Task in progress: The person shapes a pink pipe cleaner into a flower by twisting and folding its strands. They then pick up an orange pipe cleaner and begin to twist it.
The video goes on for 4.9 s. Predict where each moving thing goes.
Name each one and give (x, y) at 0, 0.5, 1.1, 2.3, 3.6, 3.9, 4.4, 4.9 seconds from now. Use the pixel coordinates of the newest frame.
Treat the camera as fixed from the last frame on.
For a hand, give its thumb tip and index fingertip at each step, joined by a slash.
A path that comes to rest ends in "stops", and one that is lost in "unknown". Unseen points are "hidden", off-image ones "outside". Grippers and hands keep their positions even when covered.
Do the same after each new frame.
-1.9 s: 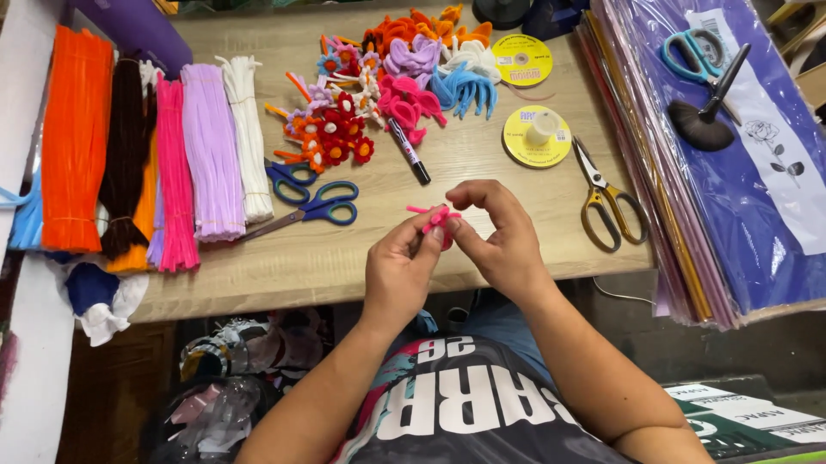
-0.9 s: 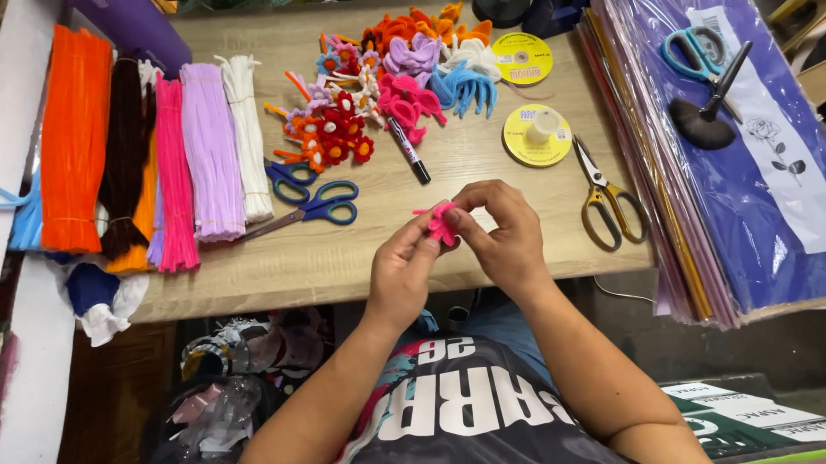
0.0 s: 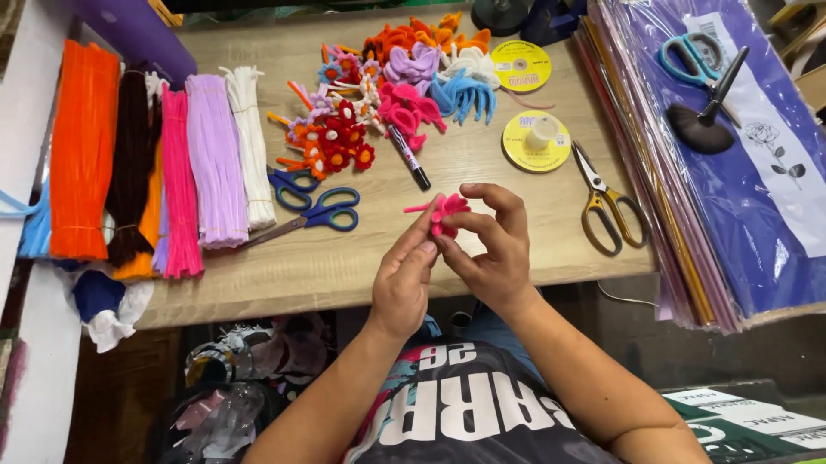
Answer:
pink pipe cleaner flower: (447, 214) (455, 210) (449, 205) (433, 216) (439, 222) (434, 238) (436, 244) (440, 245)
left hand: (433, 244)/(436, 200) (438, 251)/(442, 201) (428, 238)/(435, 193) (425, 223)/(431, 195) (428, 230)/(437, 210) (430, 237)/(436, 229) (431, 231)/(435, 220) (438, 230)/(436, 229)
right hand: (439, 232)/(445, 217) (454, 224)/(456, 217) (450, 222)/(452, 211) (471, 223)/(474, 209) (460, 230)/(444, 200) (446, 244)/(443, 236) (445, 248)/(446, 232) (441, 245)/(440, 241)

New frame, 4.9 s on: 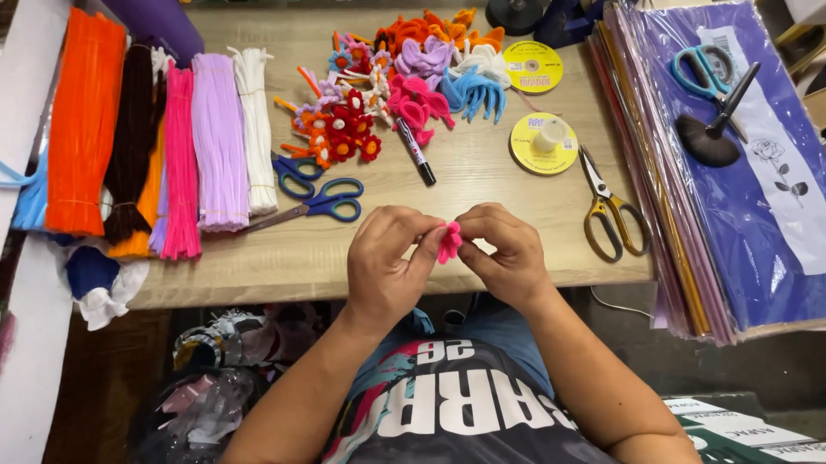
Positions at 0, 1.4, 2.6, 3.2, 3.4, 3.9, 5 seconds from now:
pink pipe cleaner flower: (449, 241) (455, 248) (439, 207) (449, 217) (439, 211) (462, 228) (452, 250)
left hand: (449, 225)/(447, 225) (459, 259)/(454, 247) (444, 223)/(433, 217) (445, 221)/(437, 216) (434, 216)/(428, 216) (455, 233)/(451, 238) (452, 246)/(441, 254)
right hand: (450, 242)/(448, 237) (466, 241)/(457, 248) (452, 234)/(451, 212) (441, 227)/(448, 201) (449, 241)/(471, 203) (461, 242)/(463, 237) (448, 267)/(456, 257)

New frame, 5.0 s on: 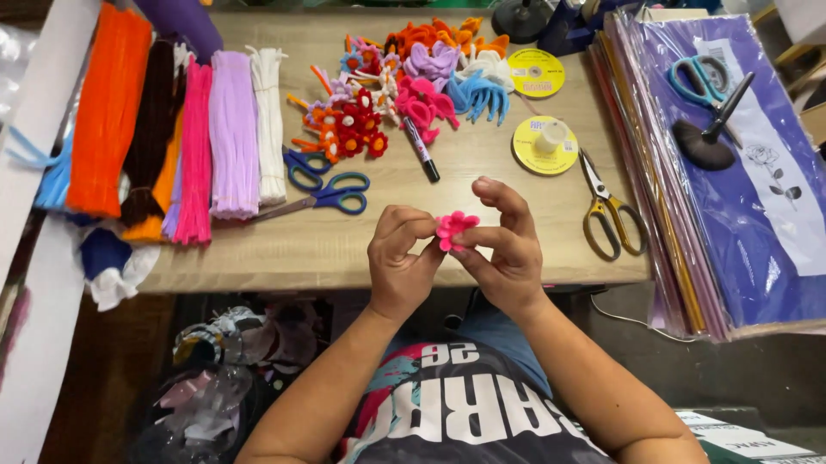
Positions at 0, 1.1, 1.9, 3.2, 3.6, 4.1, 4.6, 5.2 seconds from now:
pink pipe cleaner flower: (454, 231) (392, 203) (502, 161) (476, 175) (483, 164) (478, 158) (475, 151) (482, 154)
left hand: (454, 228)/(444, 234) (389, 205)/(381, 199) (497, 168)/(493, 159) (471, 167)/(468, 162) (476, 158)/(477, 151) (473, 152)/(473, 146) (472, 150)/(469, 141) (459, 152)/(466, 135)
right hand: (450, 247)/(457, 237) (397, 211)/(397, 191) (496, 175)/(496, 161) (467, 178)/(468, 160) (480, 166)/(479, 149) (480, 155)/(480, 154) (477, 153)/(475, 138) (486, 160)/(481, 155)

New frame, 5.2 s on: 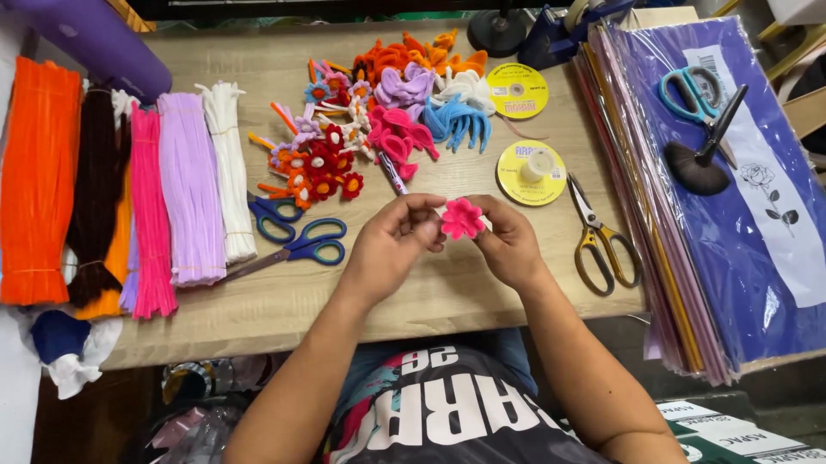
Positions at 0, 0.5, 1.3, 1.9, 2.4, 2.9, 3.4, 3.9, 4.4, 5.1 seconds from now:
pink pipe cleaner flower: (461, 219) (460, 228) (454, 231) (450, 233) (424, 231) (420, 227) (420, 222) (415, 222) (416, 219) (405, 225)
left hand: (435, 223)/(442, 201) (448, 248)/(456, 235) (453, 256)/(451, 234) (454, 263)/(439, 226) (420, 231)/(422, 218) (418, 227)/(425, 220) (421, 225)/(423, 207) (425, 221)/(418, 205) (429, 219)/(421, 205) (414, 227)/(410, 210)
right hand: (466, 223)/(460, 217) (461, 233)/(453, 229) (451, 237)/(446, 231) (444, 237)/(443, 231) (446, 221)/(436, 209) (428, 226)/(432, 222) (436, 220)/(441, 219) (435, 222)/(441, 225) (433, 224)/(432, 230) (423, 222)/(426, 227)

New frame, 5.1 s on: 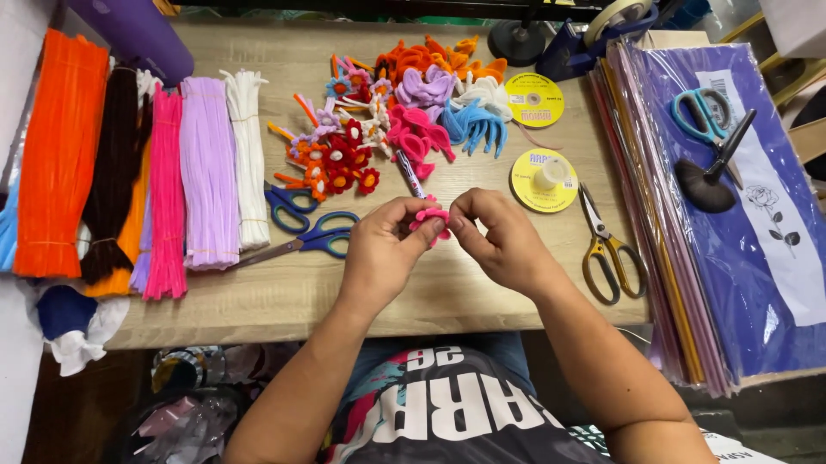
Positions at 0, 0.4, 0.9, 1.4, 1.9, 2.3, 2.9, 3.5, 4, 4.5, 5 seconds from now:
pink pipe cleaner flower: (432, 219) (433, 219) (435, 227) (434, 228) (428, 229) (427, 230) (423, 221) (425, 229) (425, 232) (422, 235) (414, 226)
left hand: (440, 222)/(438, 205) (441, 222)/(438, 206) (439, 230)/(442, 216) (441, 232)/(437, 220) (433, 225)/(433, 215) (432, 230)/(432, 219) (431, 225)/(430, 217) (436, 237)/(434, 227) (429, 237)/(432, 225) (426, 243)/(427, 233) (424, 230)/(426, 219)
right hand: (450, 218)/(452, 222) (454, 220)/(450, 230) (449, 226)/(458, 228) (449, 226)/(446, 237) (443, 218)/(446, 218) (444, 221)/(438, 232) (440, 223)/(446, 227) (445, 229)/(444, 229) (438, 231)/(445, 233) (433, 239)/(436, 236) (435, 225)/(441, 223)

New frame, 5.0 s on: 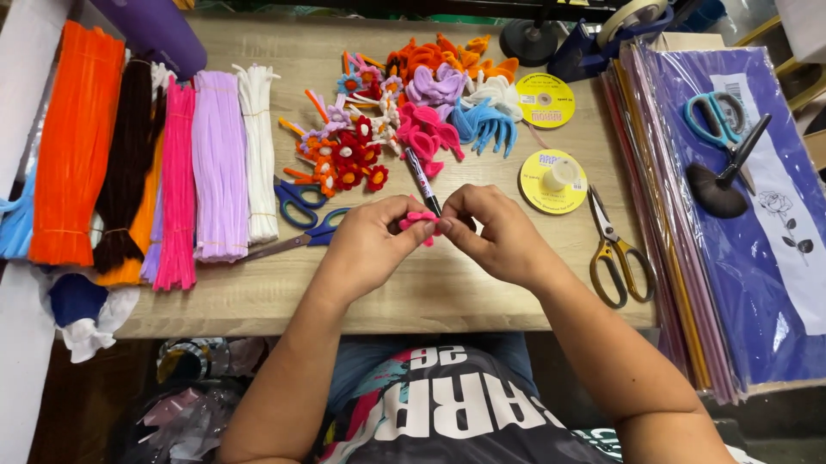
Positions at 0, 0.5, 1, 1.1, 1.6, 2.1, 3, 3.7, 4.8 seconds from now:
pink pipe cleaner flower: (421, 223) (423, 228) (424, 228) (423, 228) (433, 233) (459, 225) (450, 256) (449, 272) (445, 240)
left hand: (431, 227)/(433, 216) (435, 234)/(435, 228) (429, 233)/(428, 220) (429, 231)/(428, 219) (437, 229)/(442, 222) (444, 251)/(445, 200) (496, 275)/(492, 251) (503, 293)/(504, 278) (477, 259)/(472, 227)
right hand: (442, 222)/(448, 221) (445, 228)/(446, 240) (441, 229)/(449, 231) (440, 230)/(448, 232) (461, 209)/(450, 197) (460, 230)/(455, 230) (452, 270)/(436, 243) (452, 263)/(433, 259) (456, 247)/(448, 247)

